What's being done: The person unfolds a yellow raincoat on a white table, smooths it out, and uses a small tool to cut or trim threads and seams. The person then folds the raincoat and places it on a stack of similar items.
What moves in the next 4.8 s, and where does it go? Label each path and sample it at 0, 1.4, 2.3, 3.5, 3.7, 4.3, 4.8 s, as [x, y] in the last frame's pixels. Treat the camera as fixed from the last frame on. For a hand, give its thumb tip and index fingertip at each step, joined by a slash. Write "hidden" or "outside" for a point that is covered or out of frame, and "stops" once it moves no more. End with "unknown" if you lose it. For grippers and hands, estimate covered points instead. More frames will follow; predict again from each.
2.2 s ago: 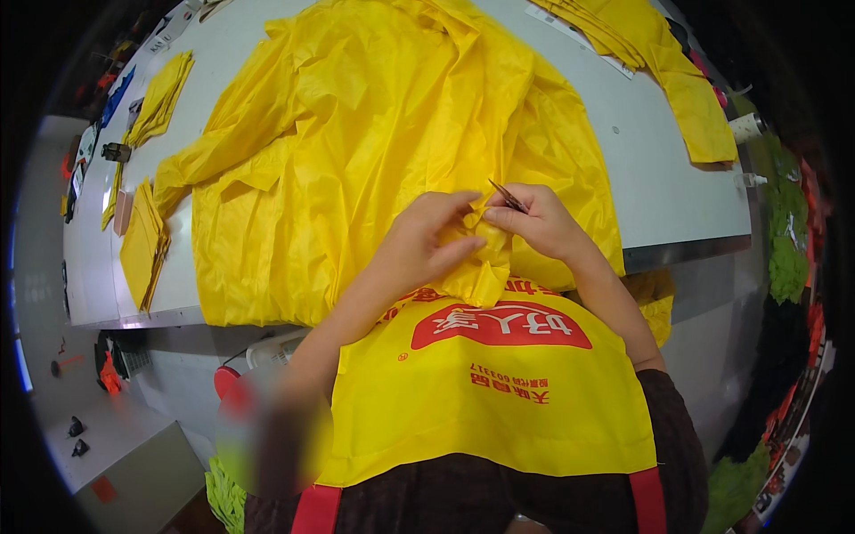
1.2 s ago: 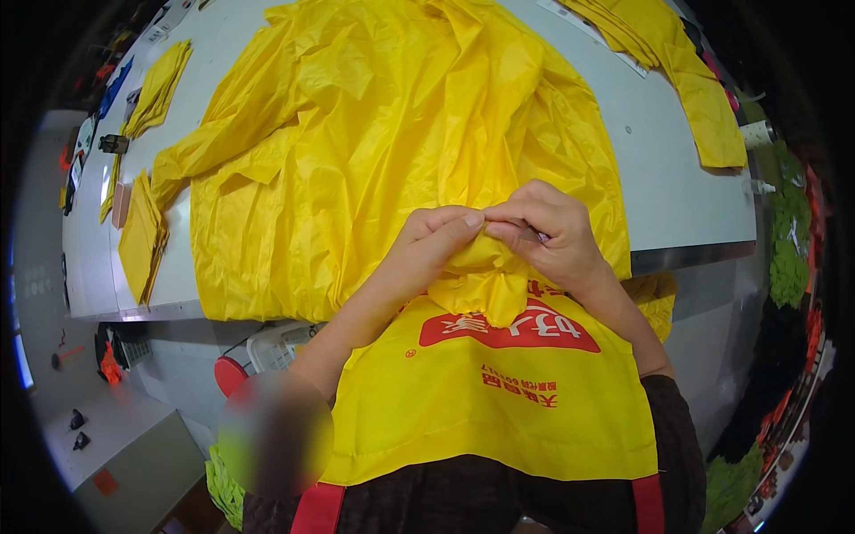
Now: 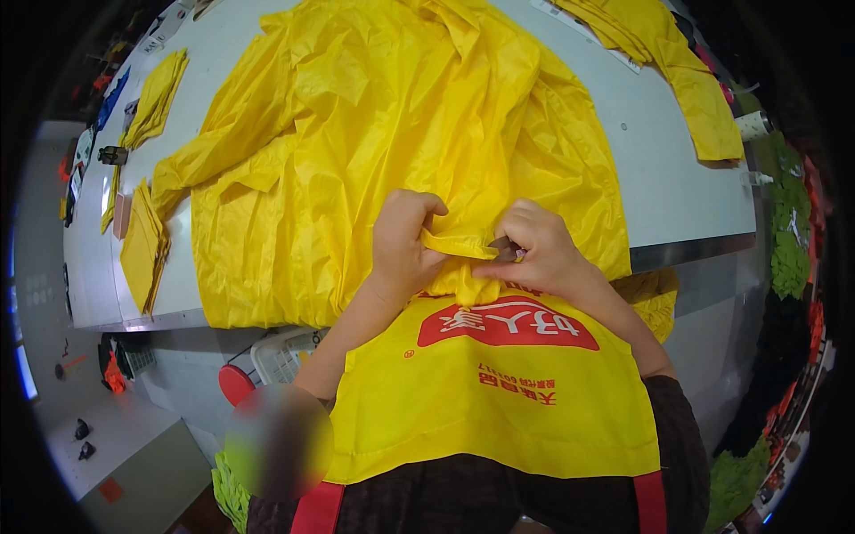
yellow raincoat: [401, 154] [430, 160] [351, 160] [404, 169] [402, 168] [392, 173] [404, 173]
small pink thread snips: [505, 248] [630, 196] [480, 179] [535, 182] [553, 178] [540, 172] [549, 186]
left hand: [464, 238]/[442, 223] [178, 249]/[184, 235] [398, 219]/[425, 206] [460, 229]/[458, 198] [446, 237]/[437, 201] [416, 229]/[412, 217] [424, 218]/[419, 215]
right hand: [484, 268]/[510, 247] [614, 195]/[614, 198] [472, 167]/[454, 174] [530, 178]/[529, 178] [540, 185]/[539, 181] [533, 174]/[542, 178] [540, 196]/[541, 187]

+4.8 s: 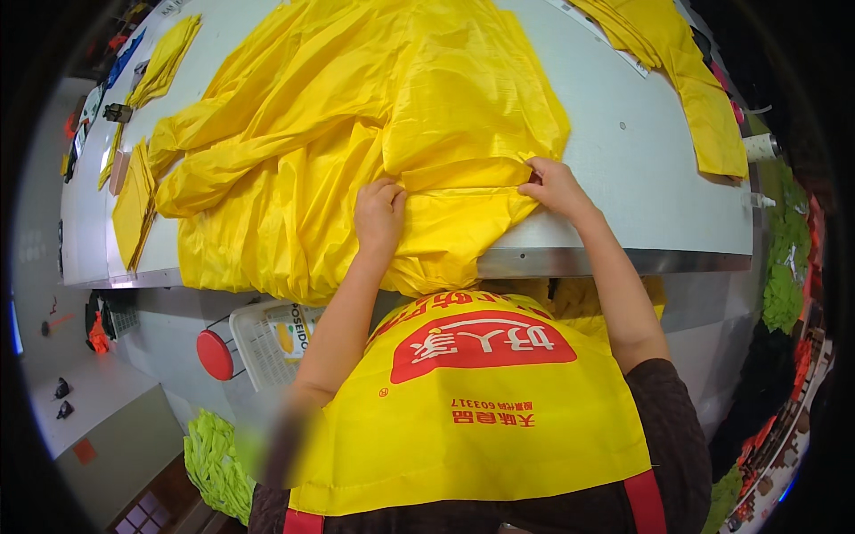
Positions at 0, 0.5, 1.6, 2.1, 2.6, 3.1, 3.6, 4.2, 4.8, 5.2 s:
yellow raincoat: [387, 147] [381, 124] [338, 207] [273, 403] [340, 456] [207, 95] [365, 130] [363, 129] [379, 144] [362, 139]
small pink thread snips: [534, 174] [627, 162] [670, 144] stops
left hand: [403, 194]/[399, 191] [393, 153]/[376, 146] [410, 305]/[410, 286] outside [236, 493]/[235, 494] unknown
right hand: [525, 184]/[527, 176] [627, 168]/[638, 154] [460, 321]/[453, 316] [297, 329]/[307, 289] [405, 519]/[424, 489] unknown

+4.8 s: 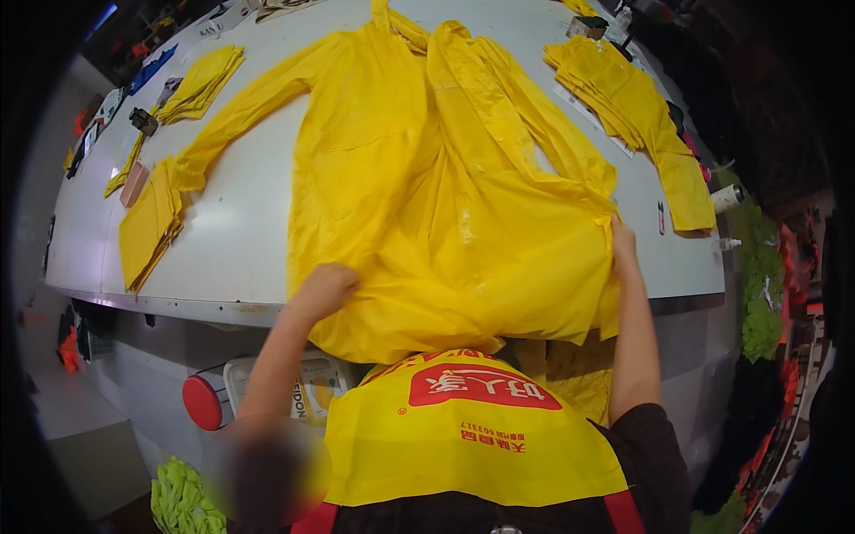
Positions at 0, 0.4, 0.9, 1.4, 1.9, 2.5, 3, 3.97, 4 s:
yellow raincoat: [441, 200] [428, 193] [433, 180] [408, 181] [401, 175] [402, 177] [398, 168] [391, 176] [390, 176]
left hand: [359, 287]/[353, 287] [409, 312]/[392, 312] [421, 267]/[412, 269] [491, 167]/[489, 171] [483, 206]/[480, 215] [496, 214]/[487, 219] [470, 186]/[469, 196] [373, 203]/[360, 204] [370, 204]/[357, 206]
right hand: [609, 217]/[601, 224] [559, 221]/[564, 200] [554, 169]/[545, 167] [500, 213]/[493, 215] [490, 239]/[495, 221] [496, 172]/[502, 157] [513, 142]/[510, 142] [464, 209]/[456, 215] [461, 208]/[453, 215]

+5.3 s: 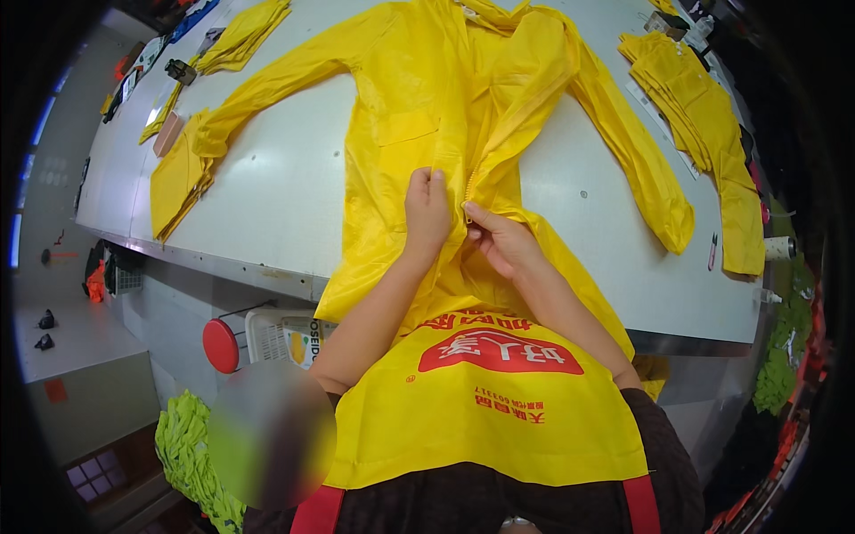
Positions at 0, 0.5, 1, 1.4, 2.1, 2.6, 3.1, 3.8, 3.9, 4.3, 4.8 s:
yellow raincoat: [454, 167] [459, 173] [463, 184] [484, 174] [482, 183] [476, 191] [471, 196] [471, 192] [473, 192] [471, 191] [470, 180]
small pink thread snips: [712, 251] [712, 251] [712, 251] [712, 251] [712, 250] [623, 249] [495, 243] [492, 240] [496, 243] [704, 255] [685, 276]
left hand: [439, 174]/[442, 175] [467, 236]/[486, 243] [499, 233]/[492, 229] [486, 225]/[482, 231] [471, 240]/[470, 240] [475, 246]/[474, 243] [476, 246]/[477, 244] [481, 246]/[480, 251] [480, 245]/[480, 250] [469, 219]/[468, 228] [468, 223]/[470, 230]
right hand: [471, 203]/[466, 202] [509, 198]/[503, 190] [515, 202]/[505, 189] [531, 219]/[521, 221] [702, 249]/[708, 254] [633, 245]/[611, 246] [506, 250]/[506, 258] [501, 247]/[502, 246] [509, 246]/[509, 243] [695, 253]/[700, 254] [567, 225]/[563, 218]

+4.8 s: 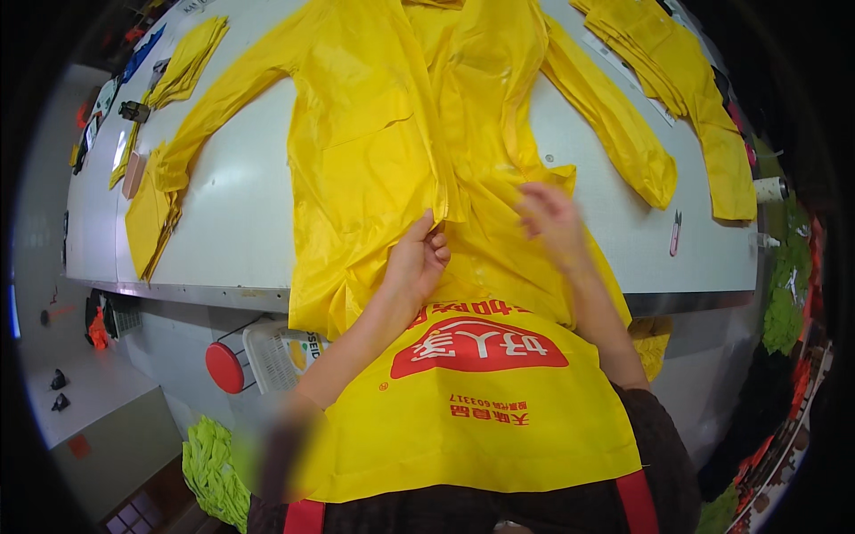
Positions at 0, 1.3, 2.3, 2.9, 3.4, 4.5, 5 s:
yellow raincoat: [421, 167] [420, 159] [409, 167] [404, 161] [406, 148] [388, 132] [368, 131]
left hand: [427, 212]/[430, 218] [446, 200]/[451, 205] [458, 208]/[463, 214] [454, 208]/[457, 211] [416, 238]/[412, 229] [263, 236]/[265, 235] [262, 234]/[255, 234]
right hand: [533, 197]/[528, 189] [504, 214]/[503, 217] [478, 212]/[475, 215] [482, 220]/[482, 214] [623, 154]/[636, 125] [665, 176]/[688, 175] [491, 40]/[506, 37]

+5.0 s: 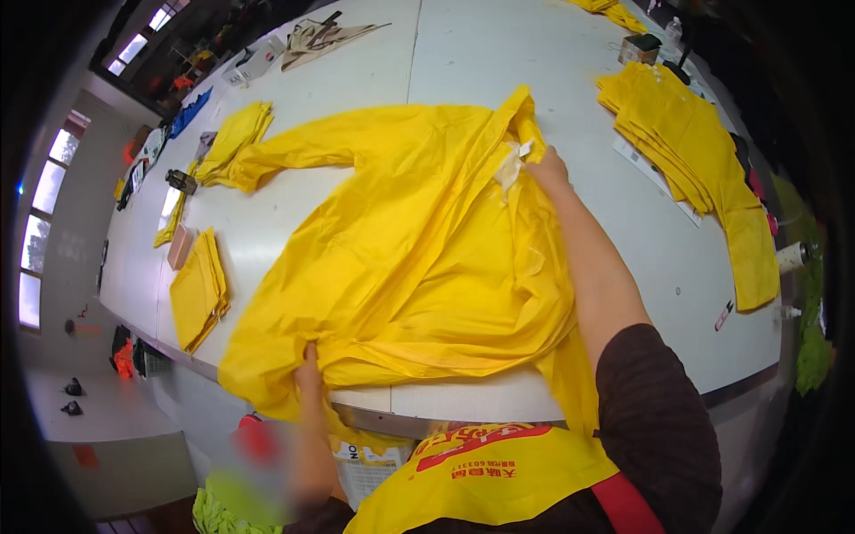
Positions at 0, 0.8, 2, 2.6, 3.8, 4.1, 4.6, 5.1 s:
yellow raincoat: [414, 260] [471, 272] [403, 315] [430, 307] [466, 296] [478, 294] stops
left hand: [311, 343]/[304, 340] [265, 288]/[279, 281] [315, 350]/[322, 339] [307, 355]/[315, 349] [513, 295]/[511, 270] [555, 301]/[550, 299] [549, 307]/[547, 301] [545, 304]/[536, 300]
right hand: [529, 161]/[542, 153] [698, 247]/[708, 249] [495, 331]/[498, 324] [382, 342]/[391, 338] [636, 294]/[634, 288] [640, 277]/[641, 277] [638, 283]/[637, 281] [634, 288]/[635, 283]

